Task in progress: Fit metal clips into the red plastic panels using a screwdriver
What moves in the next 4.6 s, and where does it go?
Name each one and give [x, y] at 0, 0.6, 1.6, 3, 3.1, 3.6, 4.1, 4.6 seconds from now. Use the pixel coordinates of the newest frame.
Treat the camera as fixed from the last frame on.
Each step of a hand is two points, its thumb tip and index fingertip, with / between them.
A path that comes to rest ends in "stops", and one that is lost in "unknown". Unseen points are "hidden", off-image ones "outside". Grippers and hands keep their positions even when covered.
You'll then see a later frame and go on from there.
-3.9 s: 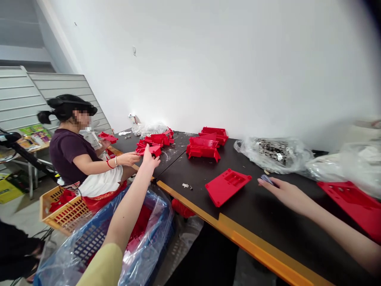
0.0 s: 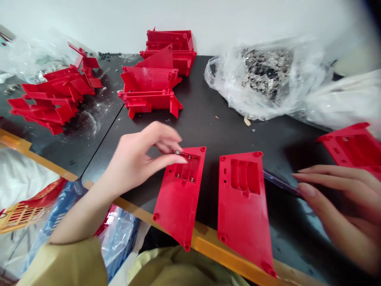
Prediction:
red plastic panel with three fitted springs: [180, 195] [180, 195] [180, 195] [180, 195] [180, 195] [180, 195] [180, 195] [182, 204]
red plastic panel with battery compartment: [244, 208] [244, 208] [244, 208] [271, 220] [284, 220] [303, 223] [257, 168] [258, 191]
wide metal battery clip: [178, 152] [292, 138] [277, 159] [300, 220] [310, 219] [307, 207] [305, 198] [269, 198]
left hand: [182, 160]/[179, 146] [291, 140]/[275, 126] [274, 164]/[263, 169] [239, 142]/[238, 147] [244, 144]/[242, 139] [259, 201]/[241, 197] [236, 188]/[227, 191] [201, 177]/[217, 171]
right hand: [294, 186]/[294, 180] [290, 148]/[293, 145] [291, 163]/[283, 158] [294, 213]/[298, 216] [299, 211]/[306, 216] unknown

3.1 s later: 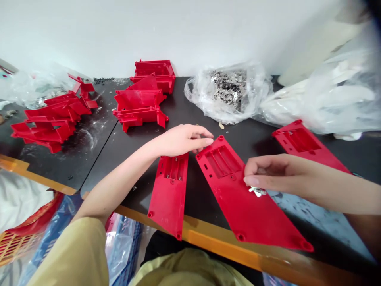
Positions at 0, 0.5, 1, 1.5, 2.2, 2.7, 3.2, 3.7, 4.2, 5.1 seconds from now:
red plastic panel with three fitted springs: [169, 193] [169, 193] [169, 193] [170, 197] [140, 146] [176, 174] [183, 174] stops
red plastic panel with battery compartment: [245, 197] [251, 193] [222, 160] [226, 178] stops
wide metal battery clip: [257, 191] [256, 183] [255, 177] [237, 183] [255, 187] [248, 189] [255, 174] [242, 161] [224, 175] [221, 175]
left hand: [211, 143]/[213, 140] [223, 184]/[212, 183] [210, 178]/[204, 181] [185, 174]/[197, 168] [128, 141]/[123, 148] [171, 179]/[163, 182] [164, 199]/[160, 191] [219, 228]/[229, 219] [214, 225]/[227, 218] [217, 225]/[229, 219]

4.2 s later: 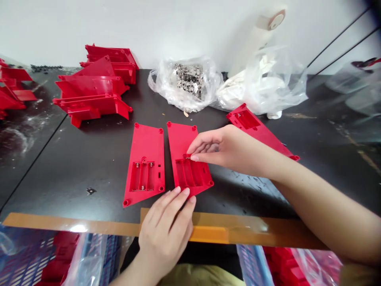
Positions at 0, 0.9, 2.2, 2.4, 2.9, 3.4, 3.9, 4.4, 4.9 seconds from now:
small metal spring clip: [90, 191] [90, 191] [90, 191] [90, 191] [90, 191] [90, 191] [122, 202] [182, 197] [187, 167]
left hand: [182, 211]/[193, 200] [184, 210]/[195, 200] [185, 205]/[194, 203] [188, 207]/[195, 203] [151, 246]/[176, 229] [86, 194]/[86, 187] [119, 204]/[119, 200] [182, 201]/[178, 196] [196, 194]/[187, 184]
right hand: [193, 159]/[190, 157] [189, 155]/[187, 161] [194, 153]/[197, 163] [193, 153]/[197, 163] [191, 153]/[191, 157] [196, 150]/[198, 153] [187, 171]/[186, 169] [184, 207]/[175, 201] [186, 168]/[184, 168]

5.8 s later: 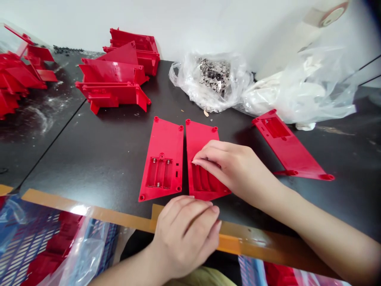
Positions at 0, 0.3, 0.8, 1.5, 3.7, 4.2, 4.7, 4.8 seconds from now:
red plastic panel with battery compartment: [205, 158] [205, 158] [205, 158] [205, 158] [205, 158] [204, 169] [203, 190] [204, 186]
screwdriver with translucent purple handle: hidden hidden hidden hidden [235, 160] outside [279, 214] [269, 223]
wide metal battery clip: [208, 162] [208, 162] [208, 162] [208, 162] [208, 162] [207, 171] [206, 194] [206, 194]
small metal spring clip: [193, 162] [193, 161] [194, 162] [195, 161] [188, 157] [191, 168] [193, 195] [195, 196]
left hand: [214, 218]/[217, 211] [212, 219]/[218, 209] [211, 218]/[217, 209] [203, 220]/[211, 213] [66, 139]/[34, 122] [198, 192]/[189, 173] [219, 265]/[207, 228] [213, 253]/[212, 239]
right hand: [197, 159]/[197, 165] [198, 157]/[197, 163] [198, 163]/[198, 165] [201, 160]/[196, 163] [241, 163]/[240, 157] outside [282, 189]/[276, 224] [247, 197]/[262, 223]

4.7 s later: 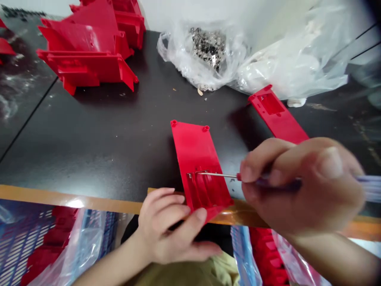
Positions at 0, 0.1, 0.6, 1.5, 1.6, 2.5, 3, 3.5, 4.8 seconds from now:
screwdriver with translucent purple handle: [283, 181] [270, 190] [230, 183] [227, 180] [228, 180] [216, 174] [217, 172] [243, 169] [264, 172]
wide metal battery clip: [202, 172] [204, 174] [208, 176] [209, 176] [209, 176] [208, 177] [207, 175] [204, 175] [201, 172]
left hand: [218, 237]/[205, 205] [210, 227]/[209, 214] [192, 219]/[207, 219] [193, 220]/[207, 215] [192, 221]/[208, 216] [193, 224]/[207, 219] [190, 224]/[205, 220] [202, 226]/[207, 214] [183, 160]/[182, 180]
right hand: [291, 152]/[279, 192] [250, 167]/[264, 192] [198, 194]/[207, 192] [195, 198]/[219, 202] [196, 199]/[220, 203] [203, 176]/[222, 196] [199, 165]/[207, 181] [206, 148]/[213, 178] [227, 149]/[228, 181]

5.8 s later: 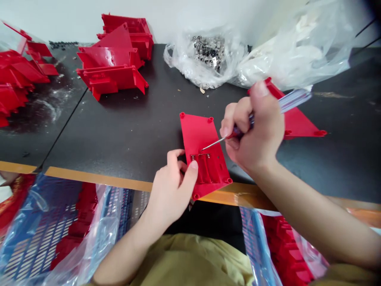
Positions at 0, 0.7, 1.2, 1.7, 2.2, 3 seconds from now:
screwdriver with translucent purple handle: [256, 121] [241, 147] [238, 140] [235, 143] [232, 140] [235, 143]
left hand: [192, 159]/[188, 155] [195, 168]/[195, 161] stops
right hand: [242, 89]/[242, 135] [209, 132]/[219, 162] [213, 122]/[226, 155] [205, 123]/[218, 151] [203, 121]/[218, 148] [206, 126]/[220, 152]

